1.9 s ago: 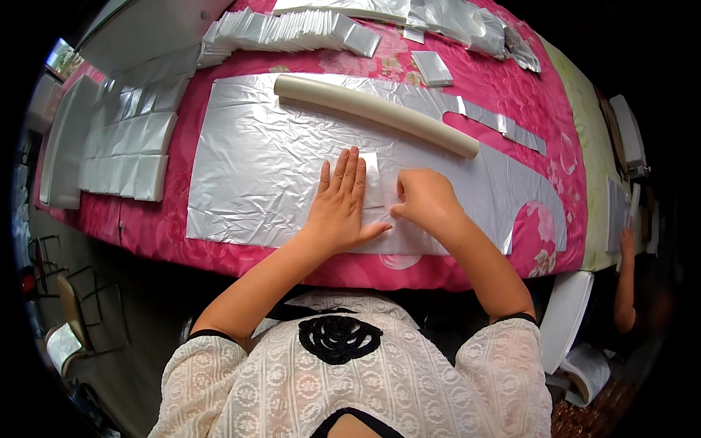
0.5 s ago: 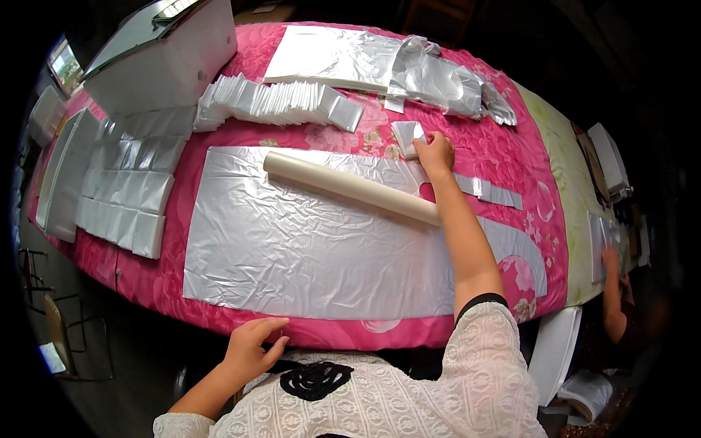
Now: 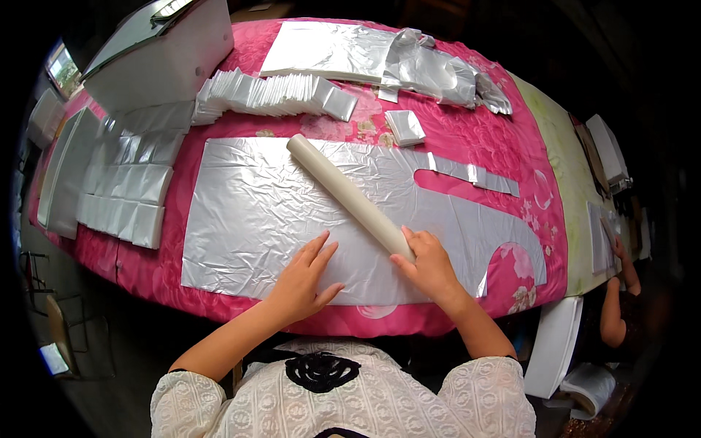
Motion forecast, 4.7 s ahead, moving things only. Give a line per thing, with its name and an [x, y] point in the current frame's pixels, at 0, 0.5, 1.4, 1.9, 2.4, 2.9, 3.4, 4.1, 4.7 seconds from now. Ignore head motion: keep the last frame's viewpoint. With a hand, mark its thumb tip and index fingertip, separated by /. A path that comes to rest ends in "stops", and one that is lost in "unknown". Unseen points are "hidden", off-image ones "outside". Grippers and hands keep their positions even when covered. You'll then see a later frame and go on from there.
cream plastic pipe: [354, 200] [380, 240] [387, 233] [380, 252] [399, 254] [396, 254] [402, 255] [402, 255] [358, 254]
white plastic apron: [334, 224] [334, 224] [388, 240] [343, 231] [358, 224] [354, 221] [359, 219] [343, 213] [325, 217]
left hand: [338, 287]/[335, 245] [389, 295]/[387, 242] [366, 263]/[367, 259] [221, 228]/[222, 224] [380, 264]/[386, 227] [380, 268]/[383, 229] [381, 270]/[384, 231] [387, 263]/[386, 229] [298, 257]/[289, 213]
right hand: [392, 261]/[400, 232] [496, 229]/[503, 214] [362, 319]/[365, 300] [375, 336]/[390, 336] [388, 345]/[400, 345] [397, 177]/[397, 181] [545, 148]/[536, 141] [220, 280]/[206, 230] [334, 302]/[320, 266]

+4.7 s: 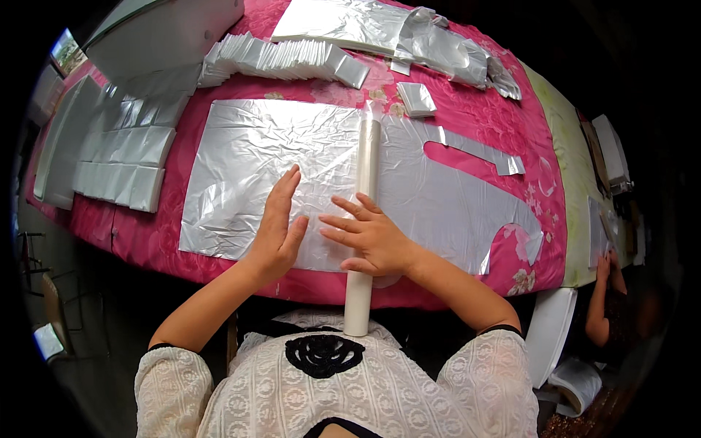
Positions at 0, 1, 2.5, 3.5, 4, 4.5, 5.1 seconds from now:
cream plastic pipe: [363, 222] [223, 192] [266, 307] [338, 227] [361, 154] [366, 133] [366, 133]
white plastic apron: [329, 186] [227, 148] [387, 181] [343, 198] [338, 211] [339, 208] [340, 230]
left hand: [303, 221]/[295, 176] [197, 307]/[241, 277] [234, 357]/[248, 345] [337, 316]/[344, 263] [339, 309]/[353, 276] [312, 310]/[325, 293] [317, 262]/[336, 230]
right hand: [337, 271]/[324, 233] [204, 178]/[212, 160] [436, 132]/[435, 134] [371, 133]/[375, 120] [362, 166]/[355, 141] [358, 255]/[333, 237] [357, 244]/[350, 230]

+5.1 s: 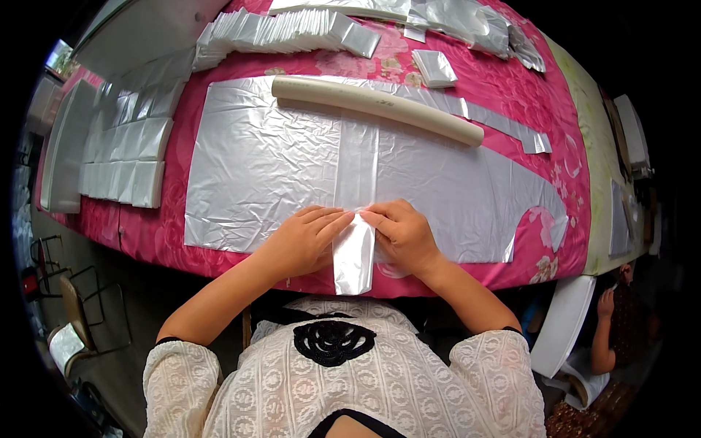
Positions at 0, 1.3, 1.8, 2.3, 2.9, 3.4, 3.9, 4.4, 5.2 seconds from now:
cream plastic pipe: [381, 105] [381, 105] [381, 105] [381, 105] [381, 105] [381, 105] [381, 105] [377, 106] [398, 190]
white plastic apron: [355, 214] [359, 196] [350, 193] [354, 191] [346, 192] [286, 274] [436, 70] stops
left hand: [330, 248]/[350, 214] [344, 249]/[349, 232] [337, 210]/[325, 174] [372, 225]/[358, 167] [313, 261]/[322, 244] [280, 300]/[282, 292] [290, 287]/[289, 266] [299, 278]/[300, 256] [408, 228]/[409, 174]
right hand: [373, 228]/[365, 213] [383, 210]/[367, 201] [372, 198]/[374, 204] [373, 196]/[379, 211] [327, 203]/[323, 169] [277, 294]/[272, 283] [447, 73]/[451, 71] [438, 112]/[448, 88] [486, 200]/[494, 176]

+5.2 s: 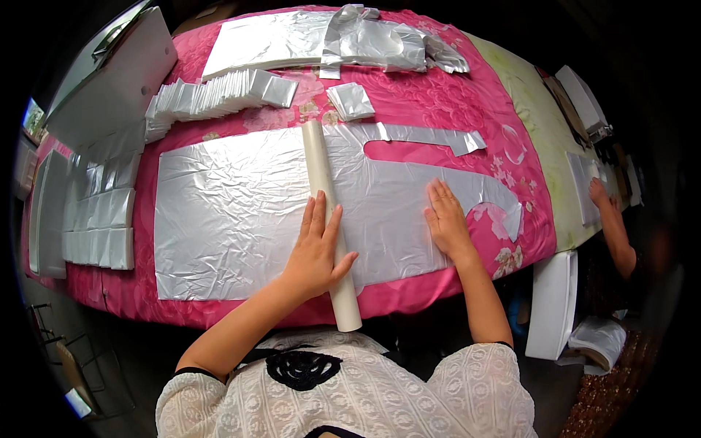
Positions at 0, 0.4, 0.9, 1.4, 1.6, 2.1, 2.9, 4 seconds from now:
cream plastic pipe: [330, 222] [342, 223] [340, 219] [358, 227] [369, 230] stops
white plastic apron: [350, 208] [367, 213] [322, 221] [316, 214] [320, 214] [323, 208] [325, 202] [309, 211]
left hand: [350, 255]/[339, 206] [362, 257]/[356, 211] [270, 238]/[273, 241] [193, 234]/[195, 233] [232, 220]/[241, 197] [348, 245]/[344, 208] [349, 248]/[346, 209] [251, 238]/[223, 200]
right hand: [429, 212]/[433, 188] [494, 201]/[496, 199] [327, 312]/[344, 291] [361, 322]/[377, 319] [369, 325]/[384, 322] [360, 221]/[370, 234] [460, 82]/[450, 68] [379, 148]/[386, 115]

